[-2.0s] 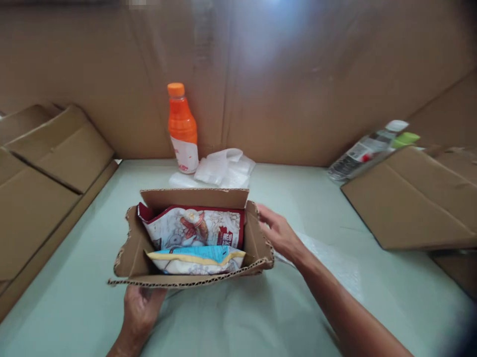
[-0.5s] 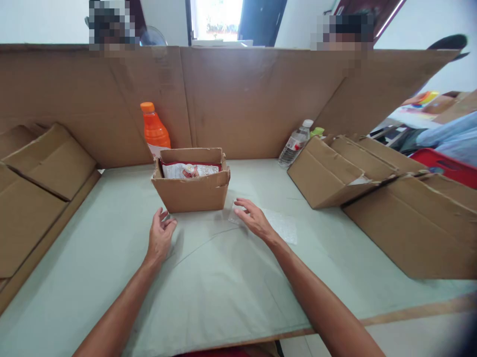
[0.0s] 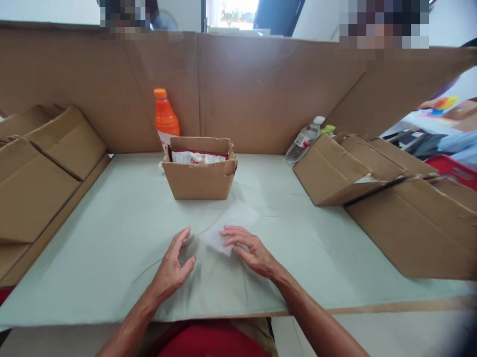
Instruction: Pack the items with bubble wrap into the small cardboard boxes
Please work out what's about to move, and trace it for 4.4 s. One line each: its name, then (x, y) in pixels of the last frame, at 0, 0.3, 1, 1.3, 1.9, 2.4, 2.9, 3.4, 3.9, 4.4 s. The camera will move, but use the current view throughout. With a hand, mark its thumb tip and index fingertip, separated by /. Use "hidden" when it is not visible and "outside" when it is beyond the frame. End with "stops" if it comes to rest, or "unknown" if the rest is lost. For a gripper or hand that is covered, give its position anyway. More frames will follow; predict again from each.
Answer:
small cardboard box with white and blue snack bags: (200, 172) (200, 172) (200, 172) (200, 172) (200, 172) (200, 172) (200, 172) (203, 166) (196, 199) (196, 193)
bubble wrap sheet: (231, 228) (211, 248) (209, 248) (206, 255) (202, 266) (202, 271) (215, 252) (242, 166) (189, 199) (188, 200)
left hand: (192, 257)/(192, 232) (195, 272)/(198, 255) (197, 278)/(199, 255) (194, 266)/(197, 248) (192, 272)/(196, 253) (191, 274)/(198, 245) (192, 226)/(198, 205) (187, 177)/(195, 178) (182, 228)/(194, 228) (167, 223)/(166, 201)
right hand: (234, 244)/(225, 245) (224, 286)/(218, 262) (218, 272)/(209, 269) (224, 270)/(217, 261) (217, 270)/(211, 260) (213, 273)/(212, 270) (224, 253)/(223, 250) (259, 177)/(261, 173) (203, 197)/(204, 202) unknown

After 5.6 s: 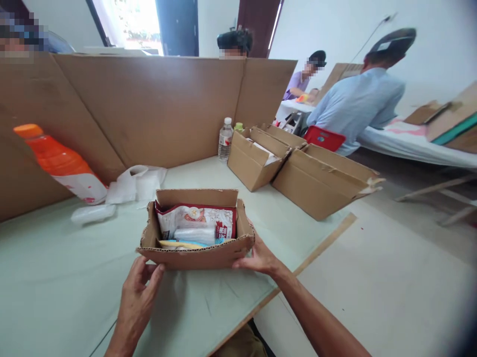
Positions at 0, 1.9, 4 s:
small cardboard box with white and blue snack bags: (197, 232) (229, 199) (229, 199)
bubble wrap sheet: (93, 213) (93, 213) (123, 207)
right hand: (235, 265)/(241, 210) (185, 295)/(177, 290) (134, 204)/(134, 202)

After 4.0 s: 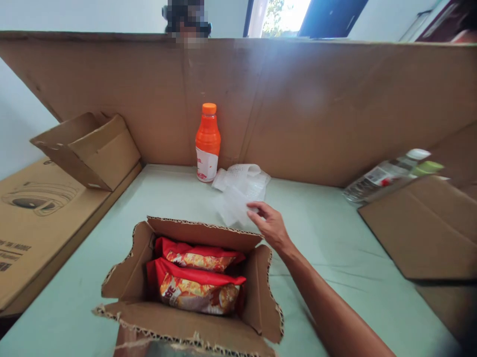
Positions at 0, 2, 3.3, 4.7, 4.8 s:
small cardboard box with two red snack bags: (195, 283) (224, 209) (233, 218) stops
bubble wrap sheet: (234, 206) (296, 233) (274, 352) (275, 309) (276, 311)
left hand: (169, 291)/(166, 283) (198, 241)/(190, 229) outside/(249, 308) (249, 350)/(270, 351) (252, 350)/(270, 354)
right hand: (247, 210)/(243, 205) (261, 248)/(259, 227) (349, 323)/(325, 301) outside/(299, 352) outside

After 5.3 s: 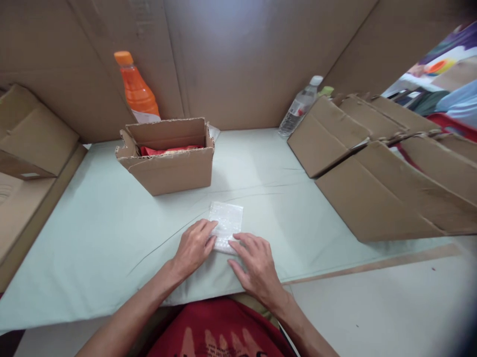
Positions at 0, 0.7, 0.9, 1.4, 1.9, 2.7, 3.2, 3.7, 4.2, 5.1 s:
small cardboard box with two red snack bags: (169, 158) (169, 158) (169, 158) (169, 158) (169, 158) (171, 155) (172, 154) (174, 155) (236, 175) (315, 134)
bubble wrap sheet: (225, 227) (218, 232) (216, 230) (209, 250) (217, 229) (195, 145) (191, 165) (192, 159) (249, 188) hidden
left hand: (212, 234)/(218, 224) (202, 238)/(204, 224) (197, 244)/(188, 225) (206, 250)/(196, 220) (207, 241)/(203, 208) (150, 182)/(147, 154) (149, 179)/(148, 153) (140, 180)/(115, 162) (195, 204)/(193, 194) (281, 170)/(272, 152)
right hand: (232, 255)/(228, 242) (227, 247)/(221, 240) (226, 239)/(218, 234) (216, 254)/(213, 236) (214, 236)/(211, 216) (192, 132)/(198, 130) (196, 160)/(194, 167) (223, 168)/(222, 155) (264, 199)/(268, 204) (297, 176)/(325, 164)

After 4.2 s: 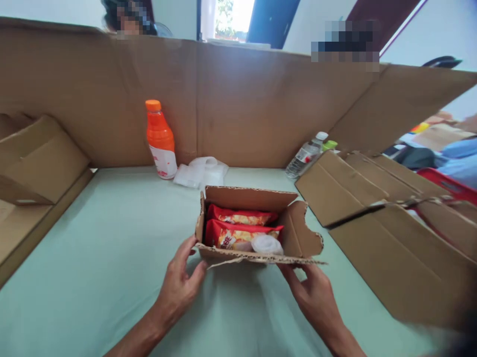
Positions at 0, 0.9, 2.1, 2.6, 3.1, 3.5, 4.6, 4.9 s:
small cardboard box with two red snack bags: (253, 230) (316, 194) (319, 190) stops
small cardboard box with red and white snack packets: (39, 161) (39, 161) (39, 161) (49, 173) (115, 257) (128, 247) (164, 220) (167, 218)
bubble wrap sheet: (212, 175) (212, 175) (212, 175) (212, 175) (212, 175) (212, 175) (257, 167) (268, 214)
left hand: (204, 257)/(201, 242) (295, 221)/(283, 197) (84, 175)/(85, 162) (38, 175)/(22, 151) (2, 331)/outside (108, 278)/(97, 259) (149, 253)/(135, 245) (150, 253)/(136, 246)
right hand: (282, 259)/(285, 263) (312, 229)/(339, 218) unknown

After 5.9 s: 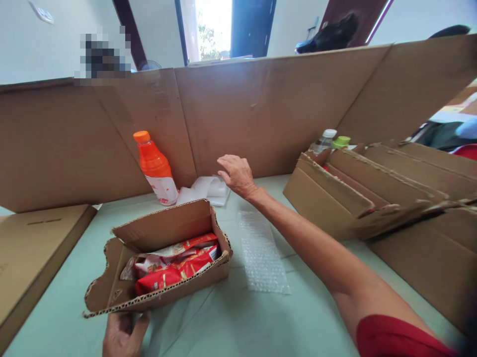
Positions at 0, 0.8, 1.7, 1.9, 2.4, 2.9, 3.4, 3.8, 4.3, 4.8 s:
small cardboard box with red and white snack packets: (164, 261) (166, 260) (170, 275) (171, 274) (164, 254) (156, 273) stops
bubble wrap sheet: (263, 251) (263, 251) (263, 251) (263, 251) (263, 251) (258, 259) (258, 259) (276, 345) (277, 336) outside
left hand: (144, 305)/(132, 294) (146, 305)/(133, 299) (140, 328)/(135, 322) unknown
right hand: (219, 171)/(214, 164) (221, 200)/(216, 199) (236, 313)/(227, 275) (235, 313)/(228, 273) (245, 297)/(231, 268) (278, 296)/(263, 294) (284, 299)/(272, 297) outside outside outside

